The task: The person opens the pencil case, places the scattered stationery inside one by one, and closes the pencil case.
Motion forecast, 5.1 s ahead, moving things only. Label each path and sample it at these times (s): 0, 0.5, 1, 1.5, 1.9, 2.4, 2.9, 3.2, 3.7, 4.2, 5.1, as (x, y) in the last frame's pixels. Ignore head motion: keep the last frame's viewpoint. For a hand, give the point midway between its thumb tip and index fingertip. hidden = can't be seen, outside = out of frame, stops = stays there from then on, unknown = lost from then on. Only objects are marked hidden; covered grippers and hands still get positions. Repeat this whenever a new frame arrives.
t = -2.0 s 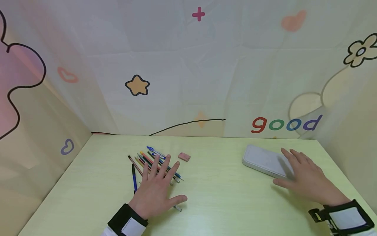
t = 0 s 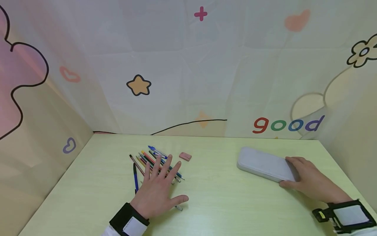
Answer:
light gray pencil case: (269, 165) (261, 167) (253, 169) (244, 171) (237, 172) (231, 174) (225, 176) stops
right hand: (278, 167) (272, 167) (263, 169) (255, 170) (249, 171) (244, 172) (238, 173) (236, 174) (236, 174) stops

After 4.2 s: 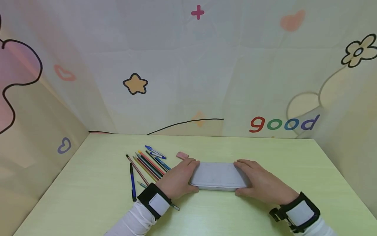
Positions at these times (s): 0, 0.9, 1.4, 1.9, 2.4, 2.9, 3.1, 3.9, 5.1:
left hand: (201, 172) (201, 173) (201, 173) (201, 173) (201, 172) (200, 171) (199, 169) (196, 171) (197, 181)

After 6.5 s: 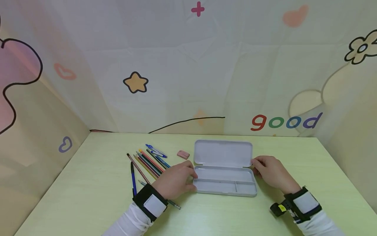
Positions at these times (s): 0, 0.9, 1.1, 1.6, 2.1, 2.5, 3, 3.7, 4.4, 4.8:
teal pencil with eraser tip: (170, 202) (170, 202) (170, 202) (170, 202) (170, 202) (170, 202) (159, 195) (160, 196) (169, 187) (173, 187)
left hand: (198, 180) (195, 174) (191, 172) (175, 171) (160, 178) (159, 186) (162, 189) (162, 189) (166, 186) (169, 181)
right hand: (249, 161) (251, 165) (252, 168) (251, 173) (252, 176) stops

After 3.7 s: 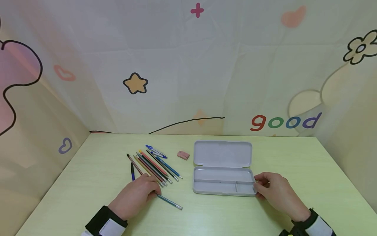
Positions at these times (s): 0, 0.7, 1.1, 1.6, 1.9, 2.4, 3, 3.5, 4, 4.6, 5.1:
teal pencil with eraser tip: (161, 197) (166, 191) (169, 187) (174, 182) (178, 177) (185, 172) (197, 169) (207, 168) (216, 168) (222, 169) (223, 171)
left hand: (163, 190) (166, 186) (169, 181) (174, 177) (177, 174) (184, 170) (196, 166) (204, 165) (215, 165) (219, 165) (219, 166)

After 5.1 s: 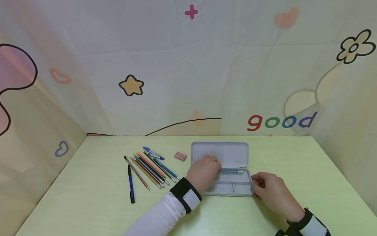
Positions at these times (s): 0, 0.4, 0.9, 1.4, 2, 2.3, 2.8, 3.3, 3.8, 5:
left hand: (216, 167) (216, 167) (217, 168) (214, 168) (200, 163) (191, 161) (167, 162) (144, 172) (140, 176) (141, 181)

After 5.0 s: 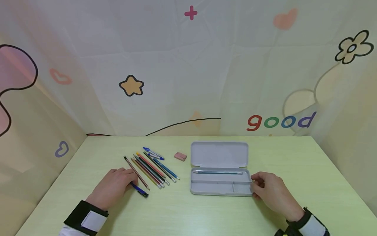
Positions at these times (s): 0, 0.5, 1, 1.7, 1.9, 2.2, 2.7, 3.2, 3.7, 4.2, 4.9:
blue and black pen: (133, 186) (136, 182) (144, 177) (160, 174) (166, 172) (173, 169) (184, 166) (195, 165) (204, 165) (211, 167) (221, 169)
left hand: (141, 181) (144, 178) (150, 174) (162, 171) (167, 169) (173, 167) (183, 164) (192, 163) (200, 163) (206, 164) (218, 165)

